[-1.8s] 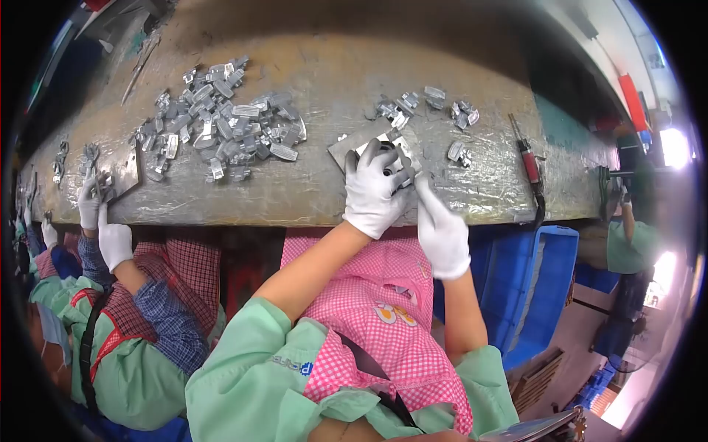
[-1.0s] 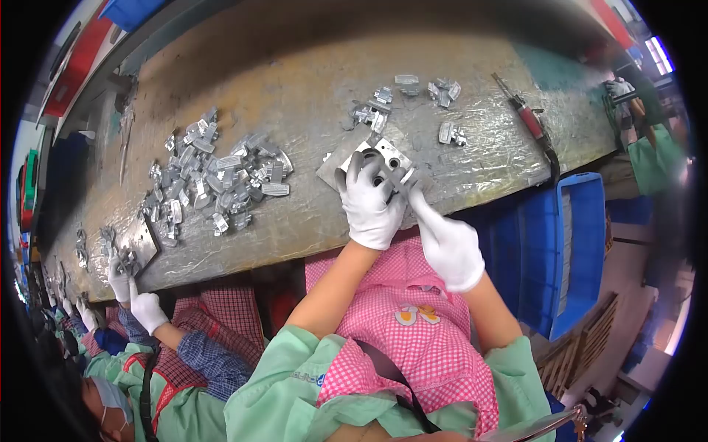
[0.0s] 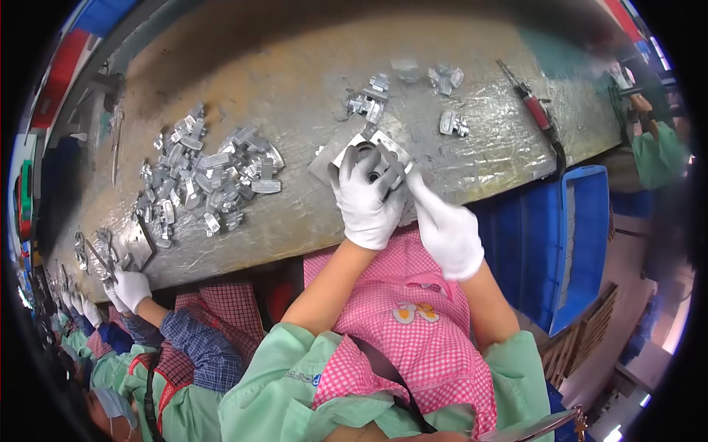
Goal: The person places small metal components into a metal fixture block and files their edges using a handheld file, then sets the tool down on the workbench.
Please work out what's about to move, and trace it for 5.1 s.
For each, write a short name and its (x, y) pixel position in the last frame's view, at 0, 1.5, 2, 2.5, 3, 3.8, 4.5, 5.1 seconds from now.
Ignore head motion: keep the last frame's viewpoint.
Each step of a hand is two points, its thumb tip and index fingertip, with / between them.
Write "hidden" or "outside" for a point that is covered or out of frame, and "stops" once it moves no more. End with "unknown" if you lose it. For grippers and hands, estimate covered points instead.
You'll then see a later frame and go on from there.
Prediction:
flat metal hand file: (393, 148) (401, 195) (391, 159) (408, 189) (432, 211) (428, 172) (437, 215) (423, 203)
small cast metal component: (403, 173) (404, 173) (398, 181) (408, 179) (421, 184) (417, 185) (414, 192) (413, 191)
left hand: (402, 184)/(399, 165) (406, 181)/(401, 164) (400, 186)/(398, 166) (406, 191)/(402, 170) (413, 192)/(418, 174) (407, 196)/(417, 176) (402, 204)/(411, 181) (405, 203)/(411, 179)
right hand: (419, 202)/(411, 172) (428, 231)/(416, 205) (420, 200)/(411, 172) (444, 225)/(426, 196) (448, 250)/(444, 222) (445, 208)/(443, 185) (446, 245)/(444, 219) (438, 239)/(434, 215)

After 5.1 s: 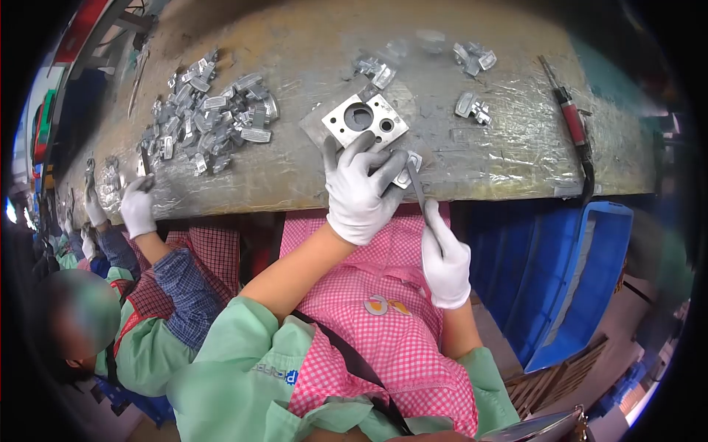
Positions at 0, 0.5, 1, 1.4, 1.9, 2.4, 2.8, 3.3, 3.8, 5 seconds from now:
flat metal hand file: (418, 187) (442, 163) (391, 170) (375, 146) (387, 161) (381, 138) (376, 139) (382, 162) (374, 130) (455, 105)
small cast metal component: (407, 169) (389, 166) (376, 158) (376, 160) (378, 163) (379, 164) (379, 163) (382, 161) (379, 162) (367, 158)
small cast metal component: (471, 107) (471, 107) (471, 107) (471, 107) (471, 107) (471, 107) (471, 107) (471, 107) (471, 107) (437, 126)
left hand: (397, 182)/(406, 155) (387, 174)/(388, 149) (381, 167)/(386, 139) (384, 165)/(385, 140) (385, 169)/(384, 138) (385, 170)/(385, 141) (382, 168)/(386, 140) (383, 165)/(384, 139) (384, 165)/(382, 140) (376, 163)/(371, 138)
right hand: (425, 232)/(427, 204) (439, 211)/(444, 175) (407, 217)/(403, 182) (406, 198)/(398, 164) (410, 214)/(403, 173) (412, 191)/(399, 150) (411, 193)/(392, 150) (411, 210)/(400, 172) (406, 184)/(394, 149) (437, 140)/(446, 138)

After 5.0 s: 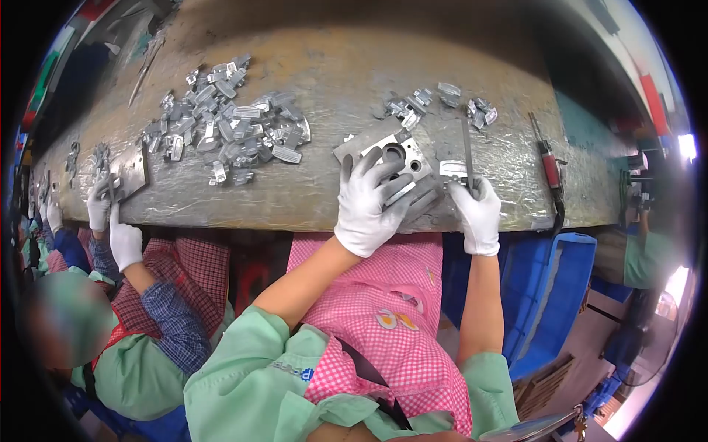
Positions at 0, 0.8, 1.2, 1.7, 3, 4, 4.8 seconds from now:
flat metal hand file: (468, 155) (425, 198) (426, 182) (417, 189) (404, 196) (408, 198) (414, 198)
small cast metal component: (452, 170) (412, 199) (411, 200) (406, 193) (416, 188) stops
left hand: (406, 197)/(409, 176) (425, 224)/(414, 164) (417, 204)/(423, 171) (409, 200)/(413, 181) (411, 196)/(418, 176) (420, 194)/(417, 173) (423, 195)/(419, 177)
right hand: (451, 182)/(456, 181) (410, 230)/(407, 188) (421, 218)/(425, 188) (427, 230)/(429, 201) (419, 237)/(415, 206) (421, 241)/(421, 208) (425, 236)/(425, 206)

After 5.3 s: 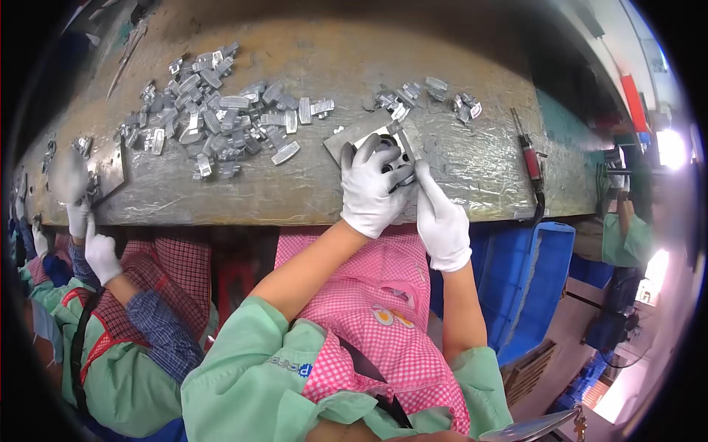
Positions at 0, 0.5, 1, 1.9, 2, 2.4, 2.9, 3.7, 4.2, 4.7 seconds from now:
flat metal hand file: (408, 151) (406, 154) (403, 161) (408, 153) (408, 155) (408, 158) (418, 188) (403, 142) (419, 189) (408, 152)
right hand: (421, 191)/(419, 161) (419, 195)/(417, 167) (417, 203)/(416, 172) (421, 191)/(419, 162) (420, 201)/(419, 171) (423, 201)/(420, 170) (431, 222)/(430, 194) (422, 184)/(418, 152) (438, 229)/(433, 199) (431, 202)/(427, 168)

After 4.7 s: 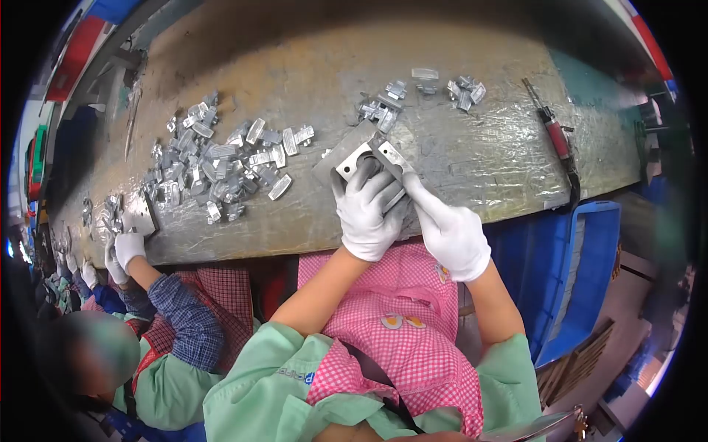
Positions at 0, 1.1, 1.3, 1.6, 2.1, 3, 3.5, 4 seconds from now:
flat metal hand file: (391, 167) (397, 185) (400, 188) (422, 169) (436, 181) (440, 107) (479, 142) (439, 160)
small cast metal component: (472, 94) (472, 94) (472, 94) (472, 94) (472, 94) (445, 134) (462, 165) (412, 214)
small bunch of metal components: (460, 92) (460, 92) (460, 92) (460, 92) (460, 92) (431, 141) (429, 150) (429, 150)
left hand: (400, 199)/(402, 180) (400, 199)/(403, 178) (399, 200)/(400, 179) (400, 199)/(396, 176) (401, 203)/(397, 185) (388, 214)/(384, 196) (349, 184)/(336, 168) (388, 212)/(388, 195)
right hand: (426, 217)/(413, 181) (431, 227)/(415, 192) (430, 227)/(416, 197) (440, 208)/(433, 181) (441, 215)/(446, 184) (442, 131)/(448, 133) (465, 157)/(464, 161) (426, 211)/(420, 185)

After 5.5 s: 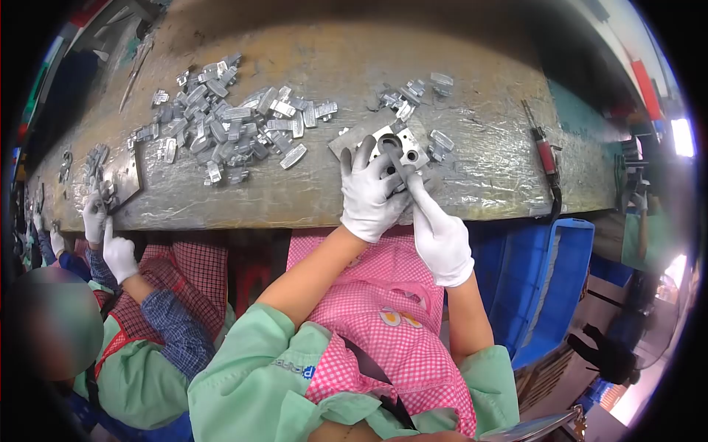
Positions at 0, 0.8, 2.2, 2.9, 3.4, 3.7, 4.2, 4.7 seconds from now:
flat metal hand file: (398, 166) (410, 198) (399, 167) (397, 168) (401, 180) (400, 190) (407, 153) (402, 180)
right hand: (415, 209)/(413, 176) (424, 241)/(422, 207) (421, 216)/(416, 179) (423, 221)/(416, 183) (426, 224)/(419, 188) (424, 237)/(416, 196) (424, 194)/(420, 165) (424, 222)/(419, 188)

